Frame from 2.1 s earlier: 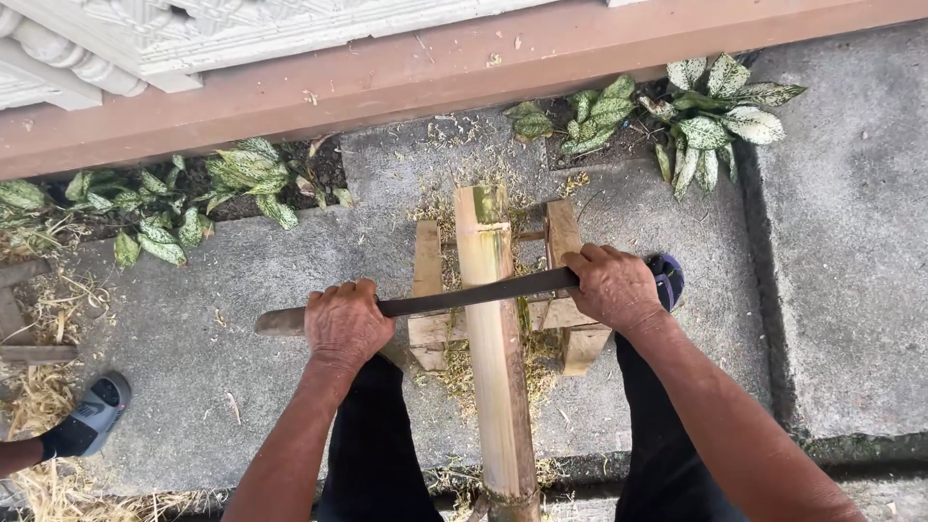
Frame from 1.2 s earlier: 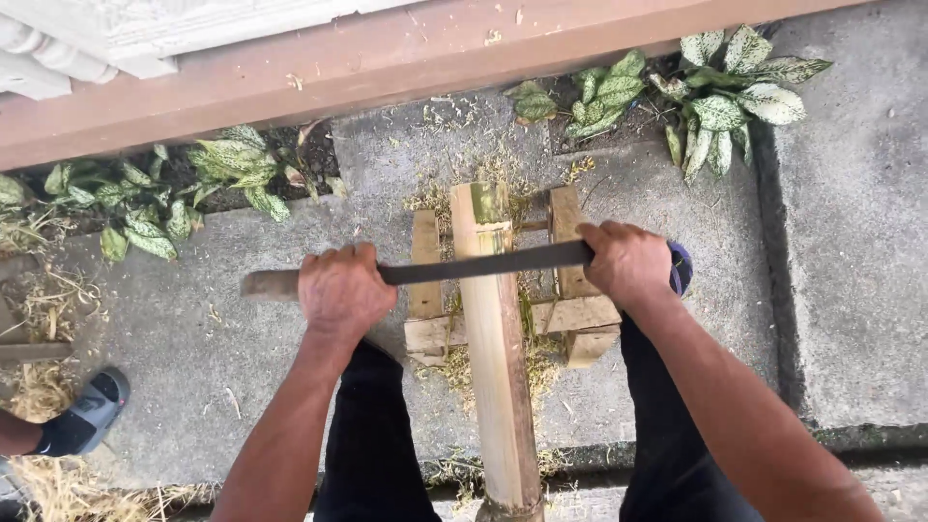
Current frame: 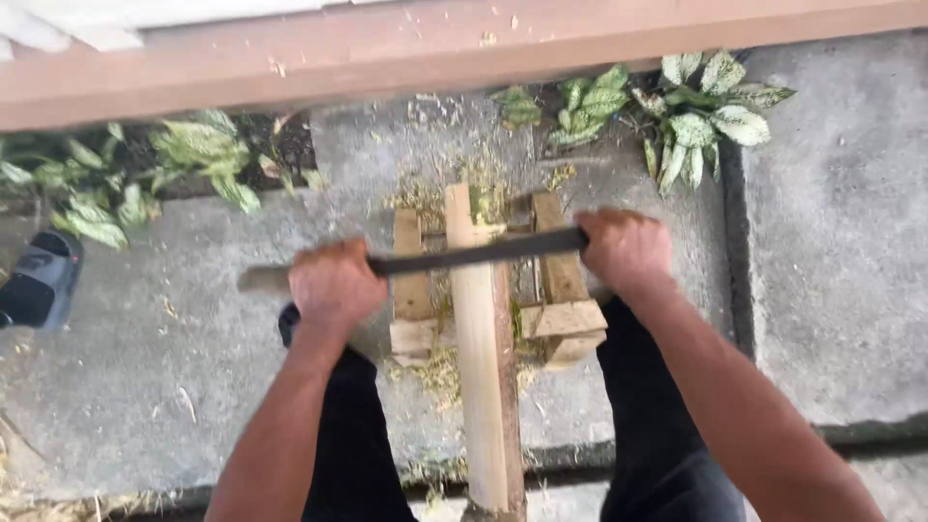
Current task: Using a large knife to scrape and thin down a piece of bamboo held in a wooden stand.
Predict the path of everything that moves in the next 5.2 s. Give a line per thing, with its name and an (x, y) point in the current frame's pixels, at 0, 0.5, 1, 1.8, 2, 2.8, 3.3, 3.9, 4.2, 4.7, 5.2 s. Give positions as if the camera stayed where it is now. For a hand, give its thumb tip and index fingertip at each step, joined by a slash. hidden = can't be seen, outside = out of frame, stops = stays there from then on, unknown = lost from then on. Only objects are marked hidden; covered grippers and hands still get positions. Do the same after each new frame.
large machete with wooden handle: (442, 260) (444, 265) (445, 248) (443, 208) (452, 251) (453, 256) (454, 259) (458, 246) (457, 231) (467, 259) (457, 230)
left hand: (385, 249)/(355, 264) (381, 245)/(356, 258) (388, 239)/(364, 255) (386, 231)/(369, 237) (392, 237)/(369, 248) (393, 247)/(371, 257) (389, 259)/(372, 254) (396, 233)/(374, 245) (398, 217)/(375, 236) (397, 257)/(378, 268) (399, 241)/(379, 253)
right hand: (590, 226)/(585, 224) (594, 220)/(582, 217) (598, 233)/(583, 224) (588, 217)/(588, 220) (592, 223)/(587, 221) (601, 224)/(595, 226) (601, 214)/(594, 213) (603, 213)/(601, 213) (604, 190)/(593, 181) (608, 227)/(606, 222) (621, 228)/(613, 225)

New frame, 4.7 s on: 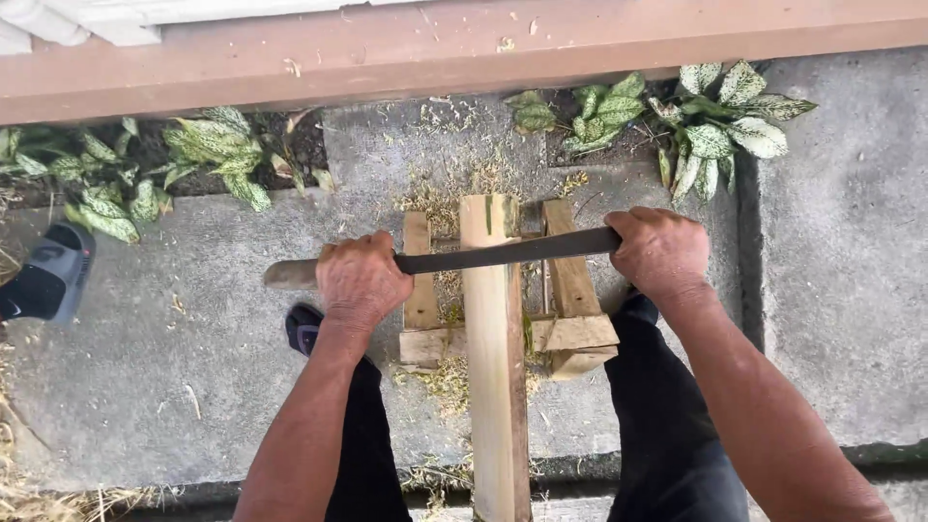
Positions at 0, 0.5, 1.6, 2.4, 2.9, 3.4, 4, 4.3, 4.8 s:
large machete with wooden handle: (471, 258) (461, 228) (472, 217) (472, 224) (476, 245) (475, 236) (479, 192) (481, 249) (484, 247)
left hand: (401, 254)/(382, 264) (403, 238)/(383, 249) (410, 232)/(390, 244) (409, 227)/(392, 243) (409, 238)/(388, 251) (411, 230)/(387, 244) (413, 209)/(395, 221) (415, 238)/(391, 250) (422, 232)/(399, 247)
right hand: (612, 230)/(610, 225) (625, 231)/(617, 228) (629, 229)/(621, 226) (622, 207)/(615, 203) (629, 223)/(621, 223) (628, 226)/(619, 213) (633, 205)/(633, 206) (637, 217)/(627, 211) (638, 211)/(641, 216)

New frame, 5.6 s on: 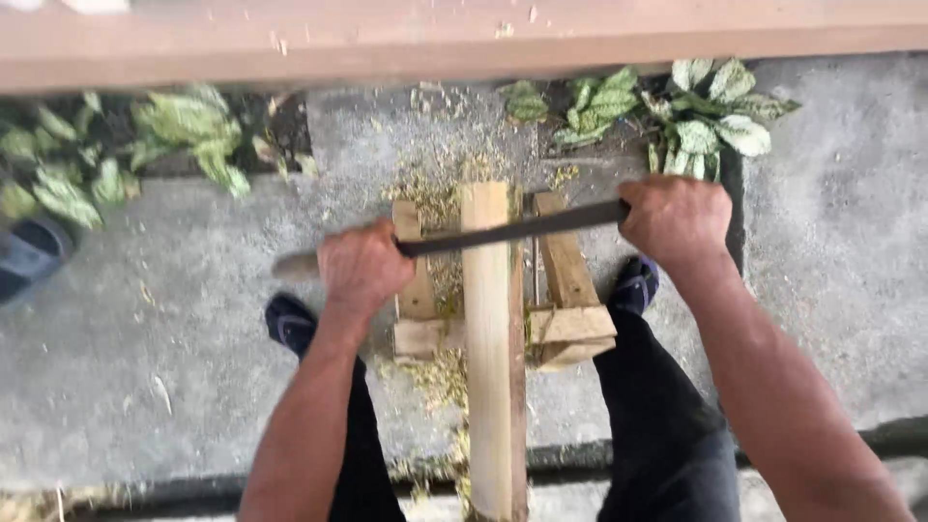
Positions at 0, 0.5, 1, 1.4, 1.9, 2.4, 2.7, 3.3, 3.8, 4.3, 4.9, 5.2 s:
large machete with wooden handle: (486, 236) (484, 248) (484, 252) (484, 251) (479, 238) (351, 291) (352, 406) (377, 398) (381, 386) (409, 388) (355, 409) (295, 436)
thick bamboo pole: (494, 370) (494, 370) (494, 370) (494, 370) (494, 370) (494, 370) (494, 370) (494, 370) (494, 370) (494, 370) (494, 370) (517, 391)
left hand: (406, 240)/(389, 252) (412, 238)/(405, 237) (415, 236)/(389, 248) (410, 235)/(391, 244) (410, 217)/(395, 226) (392, 406)/(395, 409) (404, 456)/(413, 466) (417, 434)/(424, 447) (420, 428)/(429, 440) (441, 424)/(449, 435) (399, 433)/(407, 447) (352, 447)/(367, 455)
right hand: (631, 213)/(627, 206) (638, 210)/(629, 207) (630, 224)/(626, 212) (631, 228)/(617, 214) (626, 204)/(623, 199) (488, 195)/(490, 170) (510, 132)/(513, 134) (503, 188)/(494, 182) (500, 235)/(509, 231) (501, 231)/(510, 175) (479, 422)/(471, 380) (533, 505)/(518, 479)

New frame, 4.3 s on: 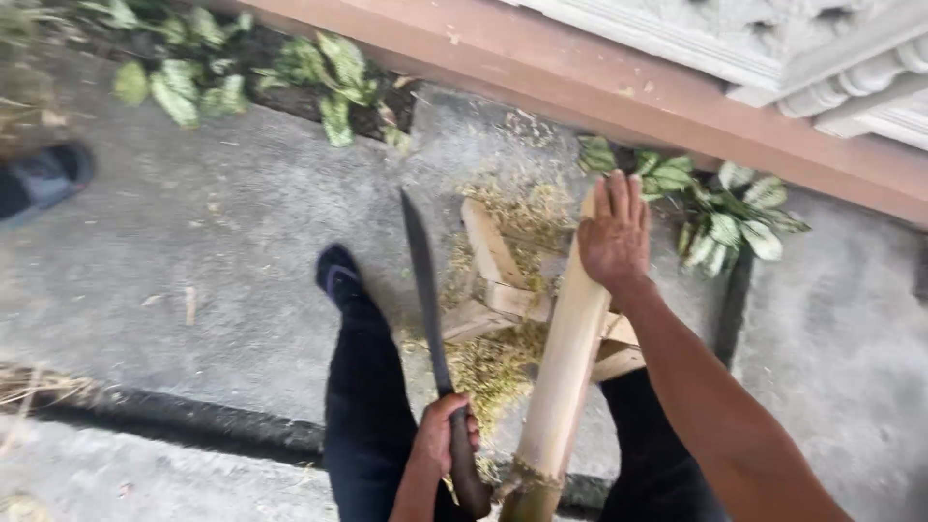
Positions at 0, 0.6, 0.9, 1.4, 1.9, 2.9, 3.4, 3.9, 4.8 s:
large machete with wooden handle: (438, 355) (397, 354) (358, 354) (384, 401) (388, 405) (402, 387) (382, 386) (382, 389) (371, 396)
thick bamboo pole: (567, 362) (567, 362) (581, 365) (604, 382) stops
left hand: (464, 396)/(466, 409) (431, 390)/(433, 407) (404, 383)/(409, 397) (412, 422)/(403, 431) (415, 430)/(410, 431) (429, 407)/(422, 411) (410, 409)/(405, 414) (409, 412)/(405, 414) (402, 422)/(400, 425)
right hand: (584, 225)/(606, 182) (519, 392)/(522, 350) (542, 489)/(530, 462) outside/(662, 521) outside unknown

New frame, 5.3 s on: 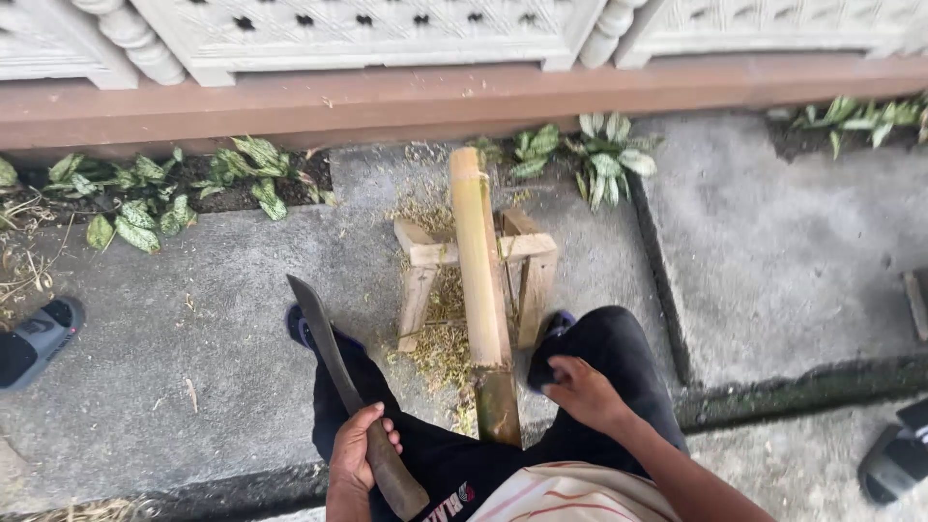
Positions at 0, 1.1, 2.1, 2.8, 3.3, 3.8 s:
large machete with wooden handle: (349, 396) (355, 322) (421, 181) (467, 213) (467, 212) (448, 207)
thick bamboo pole: (483, 290) (506, 249) (511, 268) (497, 276) (499, 270) (477, 272)
left hand: (380, 406)/(384, 410) (388, 353)/(384, 357) (452, 258)/(436, 252) (488, 234)/(466, 221) (492, 242)/(468, 222) (478, 249)/(455, 234)
right hand: (547, 390)/(555, 363) (503, 357)/(535, 329) (516, 386)/(548, 350) outside outside outside

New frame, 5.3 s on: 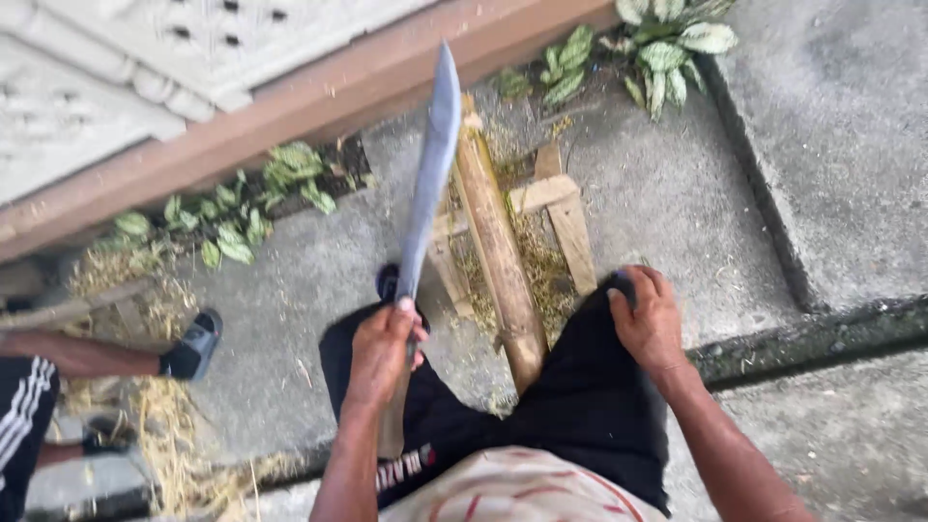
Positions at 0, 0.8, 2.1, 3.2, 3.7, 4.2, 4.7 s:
large machete with wooden handle: (413, 254) (402, 163) (406, 168) (454, 340) (409, 251) (398, 157) (412, 217)
left hand: (407, 302)/(420, 324) (381, 169)/(376, 191) (394, 168)/(380, 189) (442, 352)/(417, 366) (396, 257)/(388, 270) (389, 164)/(378, 187) (404, 225)/(387, 239)
right hand: (614, 293)/(628, 268) (479, 132)/(498, 121) (486, 149)/(515, 117) (524, 324)/(547, 299) (468, 228)/(497, 213) (465, 129)/(488, 101) (476, 195)/(505, 165)

